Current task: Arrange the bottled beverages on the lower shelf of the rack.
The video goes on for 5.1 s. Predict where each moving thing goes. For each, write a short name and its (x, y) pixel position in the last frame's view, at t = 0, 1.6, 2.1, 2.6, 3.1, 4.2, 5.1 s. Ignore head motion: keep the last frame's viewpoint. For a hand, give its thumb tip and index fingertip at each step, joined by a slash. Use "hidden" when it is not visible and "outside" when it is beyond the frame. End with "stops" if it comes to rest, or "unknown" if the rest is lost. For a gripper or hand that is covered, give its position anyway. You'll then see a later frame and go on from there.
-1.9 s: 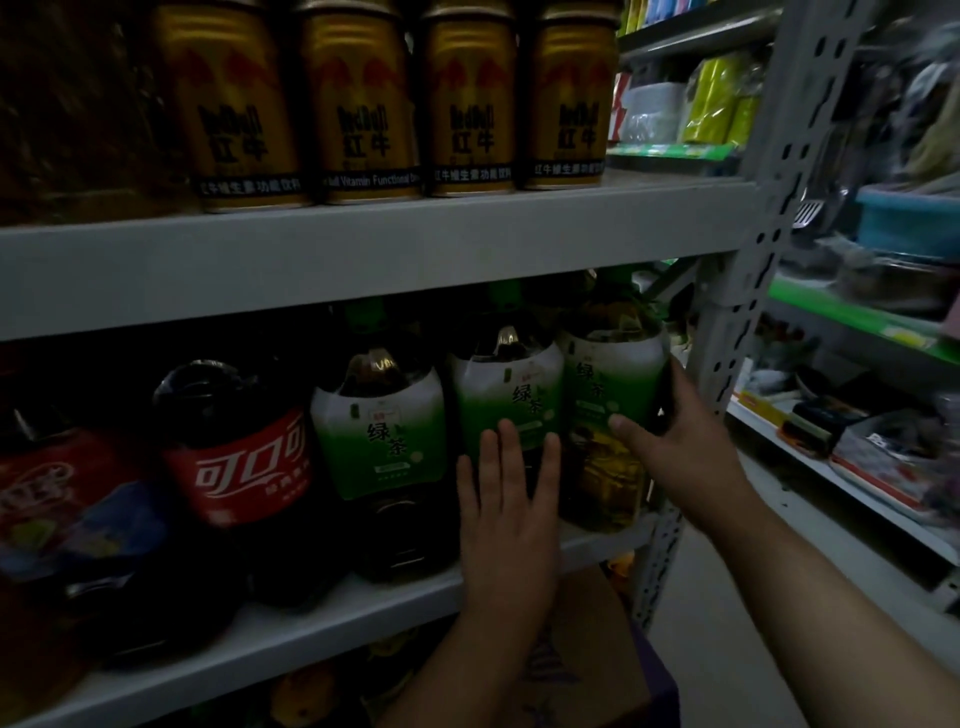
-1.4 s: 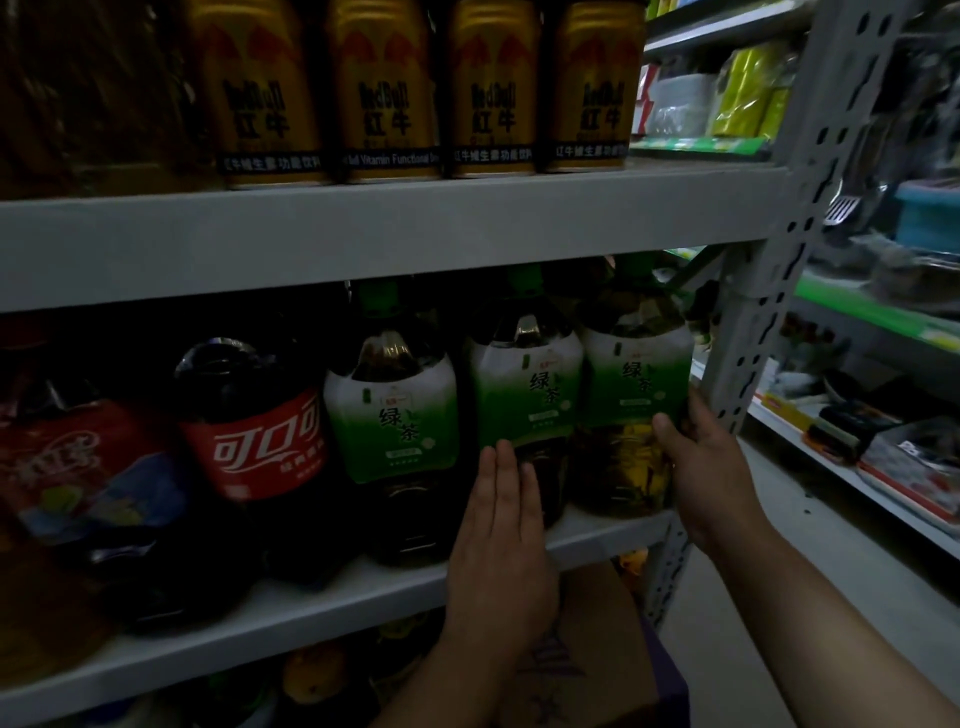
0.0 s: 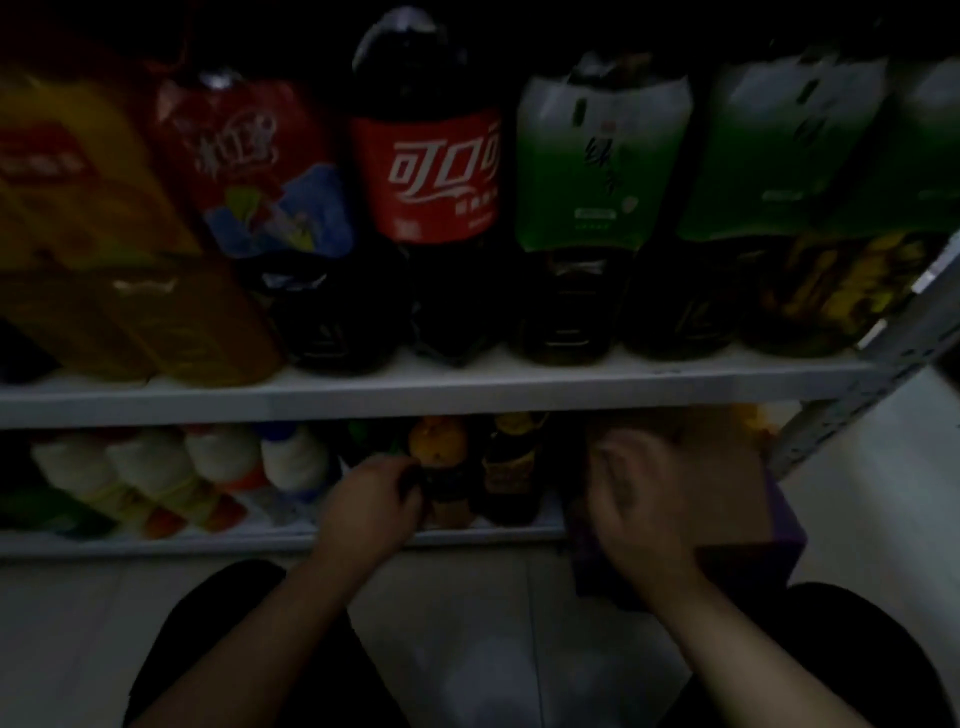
small green tea bottle with green and white label: (365, 447) (363, 486) (364, 478) (370, 479) (362, 470) (369, 489) (369, 489)
white drink bottle with blue cap: (297, 468) (297, 468) (297, 468) (297, 468) (297, 468) (292, 480) (281, 491)
left hand: (412, 492)/(415, 470) (343, 524)/(352, 485) (342, 519)/(347, 492) (357, 507)/(345, 455) (345, 496)/(348, 486) (265, 500)/(256, 465) (256, 490)/(260, 454)
right hand: (597, 465)/(599, 445) (327, 428)/(332, 421) (356, 441)/(343, 425) (352, 438)/(360, 428) (344, 440)/(342, 428) (262, 450)/(251, 447) (258, 434)/(241, 438)

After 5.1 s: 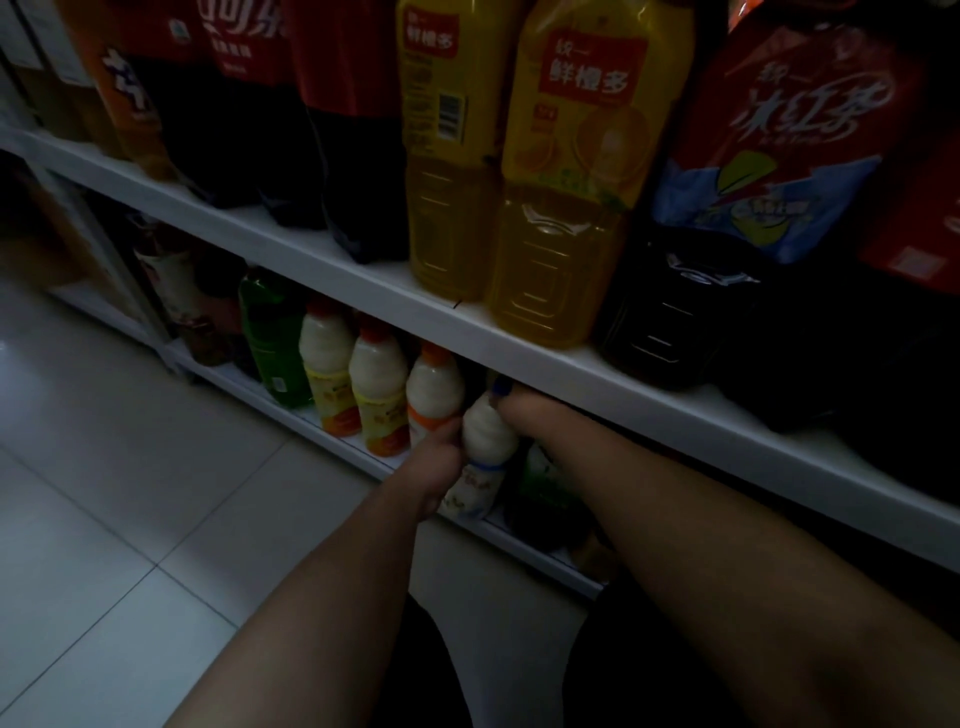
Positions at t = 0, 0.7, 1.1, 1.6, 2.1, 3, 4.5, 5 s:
white drink bottle with blue cap: (482, 455) (490, 446) (489, 445) (461, 457) stops
left hand: (470, 444)/(481, 413) (475, 449)/(489, 410) (480, 437)/(490, 415) (808, 377)/(791, 334) (917, 422)/(832, 317) (892, 439)/(794, 324) (368, 434)/(367, 418) (353, 365)/(344, 348)
right hand: (492, 394)/(487, 391) (501, 384)/(515, 377) (493, 410)/(511, 391) outside outside outside (439, 416)/(436, 387) unknown

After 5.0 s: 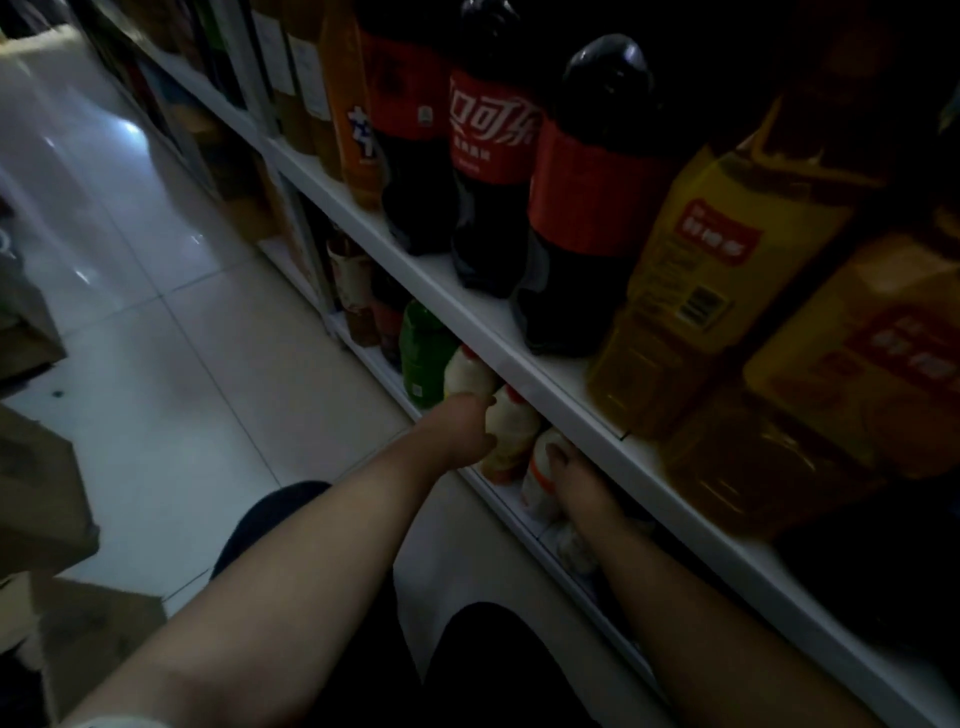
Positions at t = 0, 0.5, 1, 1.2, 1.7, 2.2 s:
left hand: (495, 434)/(489, 408) (497, 437)/(487, 392) (507, 425)/(504, 383) (505, 426)/(503, 384) (500, 435)/(475, 422) (481, 416)/(474, 424)

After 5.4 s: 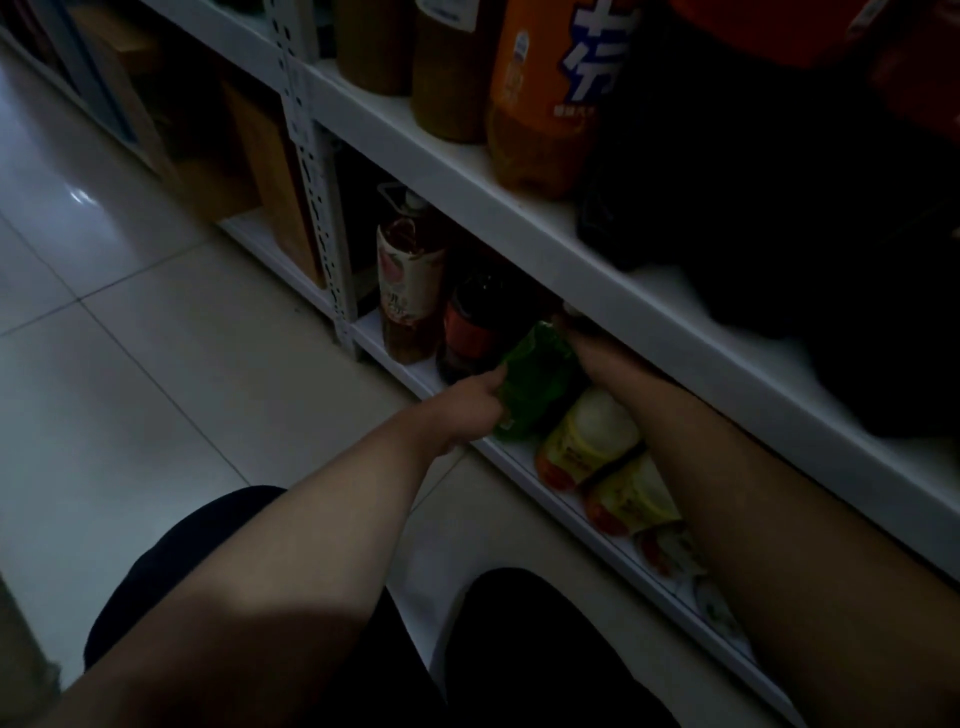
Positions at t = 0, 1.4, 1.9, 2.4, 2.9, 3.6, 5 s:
green soda bottle: (537, 381) (535, 388) (533, 392) (524, 400) stops
left hand: (516, 406)/(525, 364) (499, 414)/(510, 362) (491, 400)/(517, 360) (453, 343)/(453, 316) (467, 382)/(443, 311) (446, 375)/(445, 318) (436, 374)/(453, 330)
right hand: (555, 310)/(554, 320) (524, 352)/(575, 336) (533, 354)/(567, 339) (455, 303)/(508, 283) (447, 263)/(490, 287) (444, 278)/(485, 280) (467, 290)/(493, 280)

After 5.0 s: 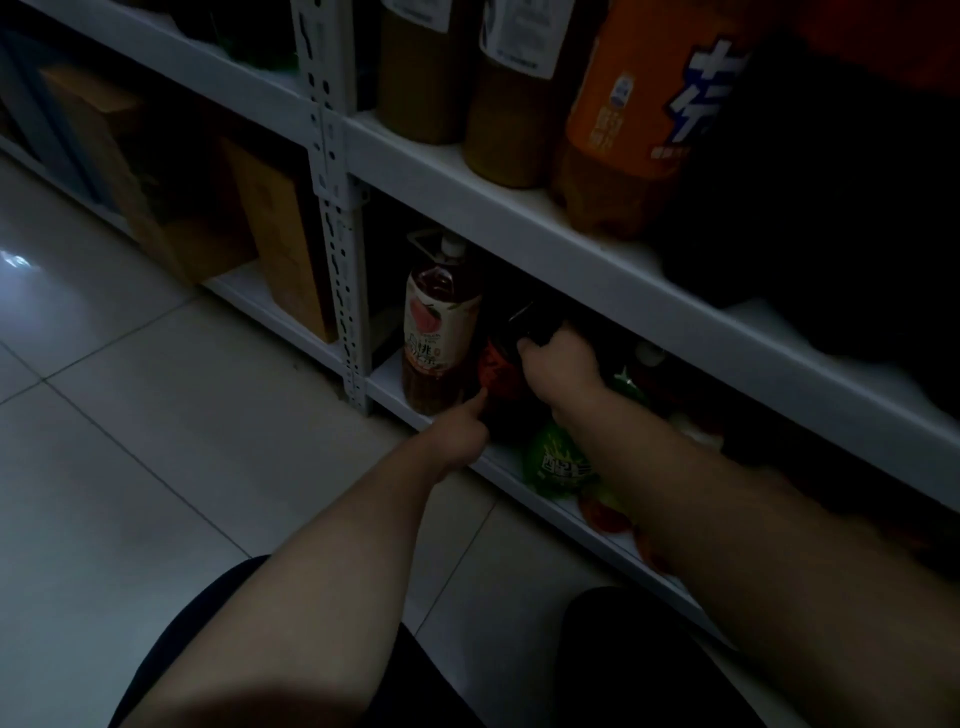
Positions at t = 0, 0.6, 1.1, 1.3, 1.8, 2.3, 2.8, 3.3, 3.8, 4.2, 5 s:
large orange Fanta bottle: (648, 113) (648, 113) (648, 113) (648, 113) (648, 113) (661, 57) (653, 70) (648, 81) (655, 63) (649, 69) (687, 26)
left hand: (484, 426)/(493, 377) (533, 391)/(505, 340) (499, 396)/(488, 341) (493, 405)/(486, 349) (506, 331)/(517, 314) (742, 144)/outside (681, 147)/(597, 41) (668, 206)/(587, 55) (656, 211)/(576, 94) (651, 218)/(570, 80) (617, 208)/(580, 68)
right hand: (521, 336)/(540, 323) (504, 331)/(540, 321) (508, 330)/(533, 333) (512, 332)/(538, 335) (591, 264)/(564, 236) outside outside outside outside outside outside

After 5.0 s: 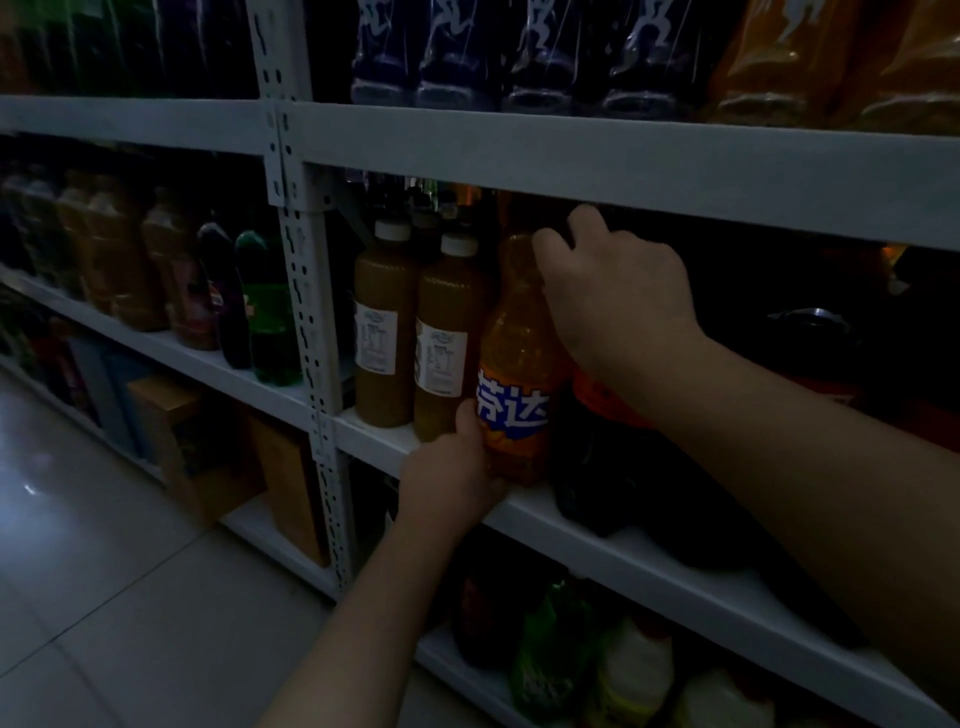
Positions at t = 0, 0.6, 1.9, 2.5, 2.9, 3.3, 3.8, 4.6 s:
large orange Fanta bottle: (522, 375) (507, 399) stops
left hand: (512, 471)/(471, 393) (491, 443)/(456, 415) (449, 446)/(407, 408) (417, 440)/(414, 415) (395, 401)/(358, 369) (392, 399)/(359, 374) (396, 401)/(350, 358) (398, 406)/(352, 369)
right hand: (559, 274)/(562, 246) (444, 292)/(449, 270) (445, 306)/(423, 254) (430, 308)/(434, 274) (348, 252)/(391, 241) (341, 266)/(377, 232) (340, 276)/(363, 236) (369, 288)/(377, 267)

